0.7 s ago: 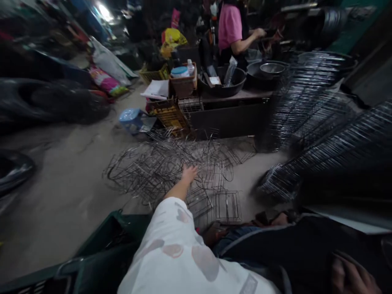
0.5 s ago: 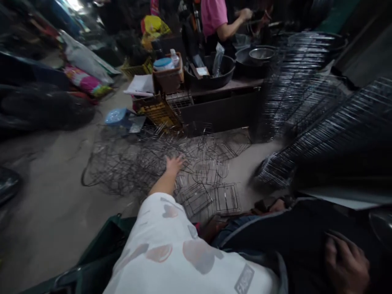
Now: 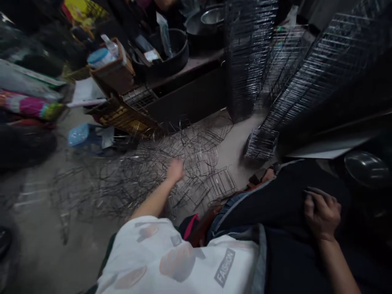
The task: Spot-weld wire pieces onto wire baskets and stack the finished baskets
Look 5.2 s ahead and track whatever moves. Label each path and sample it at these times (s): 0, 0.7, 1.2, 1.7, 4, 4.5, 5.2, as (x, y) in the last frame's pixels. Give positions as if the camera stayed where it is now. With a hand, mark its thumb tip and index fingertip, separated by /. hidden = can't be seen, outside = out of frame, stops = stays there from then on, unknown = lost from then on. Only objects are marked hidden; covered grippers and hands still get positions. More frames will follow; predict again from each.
wire basket with arched handles: (219, 184) (210, 166) hidden hidden hidden hidden hidden
rectangular wire basket: hidden hidden hidden (266, 142) hidden hidden outside
left hand: (187, 175)/(183, 163) (196, 150)/(191, 149) (111, 130)/(91, 124) (254, 151)/(254, 145) unknown
right hand: (307, 196)/(305, 191) (311, 199)/(309, 193) (308, 198)/(308, 192) (310, 194)/(307, 189) outside unknown

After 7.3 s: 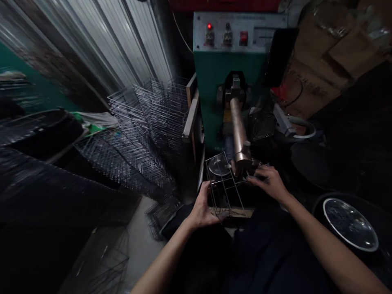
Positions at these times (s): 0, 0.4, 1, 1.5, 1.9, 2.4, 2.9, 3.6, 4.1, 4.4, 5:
rectangular wire basket: (225, 186) (226, 184) (225, 183) (226, 181) (227, 180) (226, 180) (227, 180) (228, 180) (221, 176) (223, 178) (226, 180)
U-shaped wire handle: (233, 180) (234, 179) (235, 176) (235, 174) (236, 174) (240, 175) (240, 174) (250, 177) (246, 173) (246, 174) (245, 176)
left hand: (225, 215)/(214, 182) (224, 212)/(215, 180) (225, 208)/(216, 177) (225, 206)/(216, 174) (225, 205)/(216, 173) (227, 205)/(217, 174) (226, 204)/(216, 174) (227, 207)/(217, 174) (224, 203)/(214, 173) unknown
right hand: (248, 179)/(254, 182) (248, 177)/(255, 181) (247, 174)/(253, 178) (248, 172)/(253, 176) (251, 170)/(257, 174) (260, 168)/(270, 174) (260, 167)/(269, 173) (294, 178)/(295, 176) outside/(365, 289) unknown

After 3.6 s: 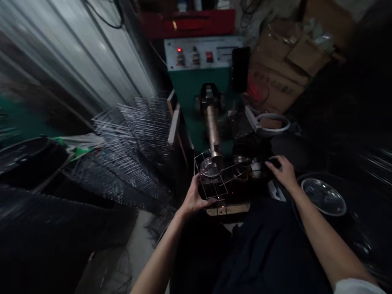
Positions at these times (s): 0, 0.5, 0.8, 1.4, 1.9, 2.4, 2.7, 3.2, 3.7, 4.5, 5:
rectangular wire basket: (211, 176) (206, 174) (208, 175) (210, 176) (212, 181) (215, 192) (214, 194) (214, 193) (214, 192) (214, 186) (207, 226)
U-shaped wire handle: (230, 170) (229, 167) (228, 168) (226, 170) (227, 174) (230, 189) (229, 190) (228, 187) (228, 183) (228, 180) (269, 244)
U-shaped wire handle: hidden hidden hidden hidden (241, 162) (231, 175) (226, 182) (226, 181) (226, 175) (226, 173) (223, 180)
right hand: (266, 164)/(268, 162) (341, 250)/(337, 244) unknown

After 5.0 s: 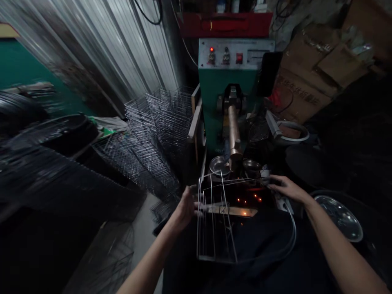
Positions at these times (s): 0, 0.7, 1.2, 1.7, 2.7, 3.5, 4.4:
rectangular wire basket: (216, 220) (224, 208) (227, 198) (226, 190) (226, 185) (225, 185) (224, 180)
U-shaped wire handle: (236, 180) (240, 195) (238, 187) (236, 179) (236, 177) (240, 177) (234, 172)
left hand: (189, 188)/(199, 187) (220, 237)/(212, 199) (224, 223)/(216, 193) (223, 214)/(216, 185) (224, 209)/(215, 182) (223, 208)/(219, 185) (221, 202)/(217, 177)
right hand: (267, 187)/(263, 183) (258, 187)/(258, 188) (248, 177)/(258, 182) (245, 170)/(255, 174) (245, 167)/(254, 172) (257, 173)/(256, 174) (245, 165)/(250, 169)

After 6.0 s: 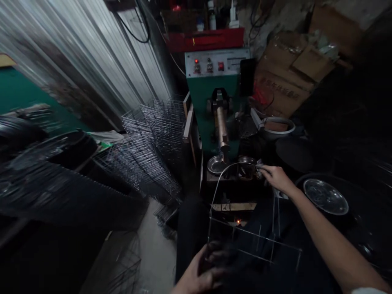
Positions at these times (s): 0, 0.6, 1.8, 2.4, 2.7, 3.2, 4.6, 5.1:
rectangular wire basket: (254, 249) (238, 255) (247, 252) (246, 247) (246, 249) (248, 251) (199, 239) (209, 212)
U-shaped wire handle: (277, 216) (266, 212) (267, 202) (265, 200) (265, 201) (264, 200) hidden hidden
left hand: (214, 268)/(217, 249) (222, 172)/(223, 173) (217, 168)/(215, 172) (216, 166)/(216, 170) (216, 166)/(215, 170) (216, 167)/(216, 170) (200, 240)/(201, 228) unknown
right hand: (259, 172)/(254, 171) (242, 172)/(238, 173) (235, 166)/(234, 170) (234, 165)/(232, 168) (234, 165)/(232, 167) (234, 165)/(231, 166) (256, 185)/(251, 182) (312, 195)/(318, 195)

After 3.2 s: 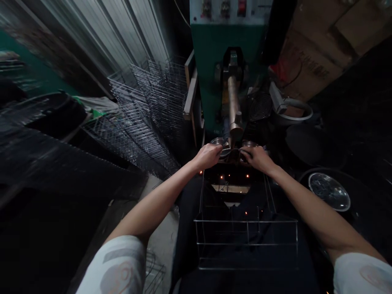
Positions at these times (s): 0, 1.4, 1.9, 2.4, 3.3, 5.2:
rectangular wire basket: (247, 243) (196, 230) (209, 201) (217, 182) (209, 171) (199, 160)
U-shaped wire handle: (230, 150) (235, 150) (239, 161) (243, 170) (229, 160) (224, 154)
left hand: (220, 152)/(220, 156) (197, 228)/(199, 215) unknown
right hand: (241, 152)/(236, 153) (265, 178)/(258, 173) (314, 189)/(319, 190) unknown

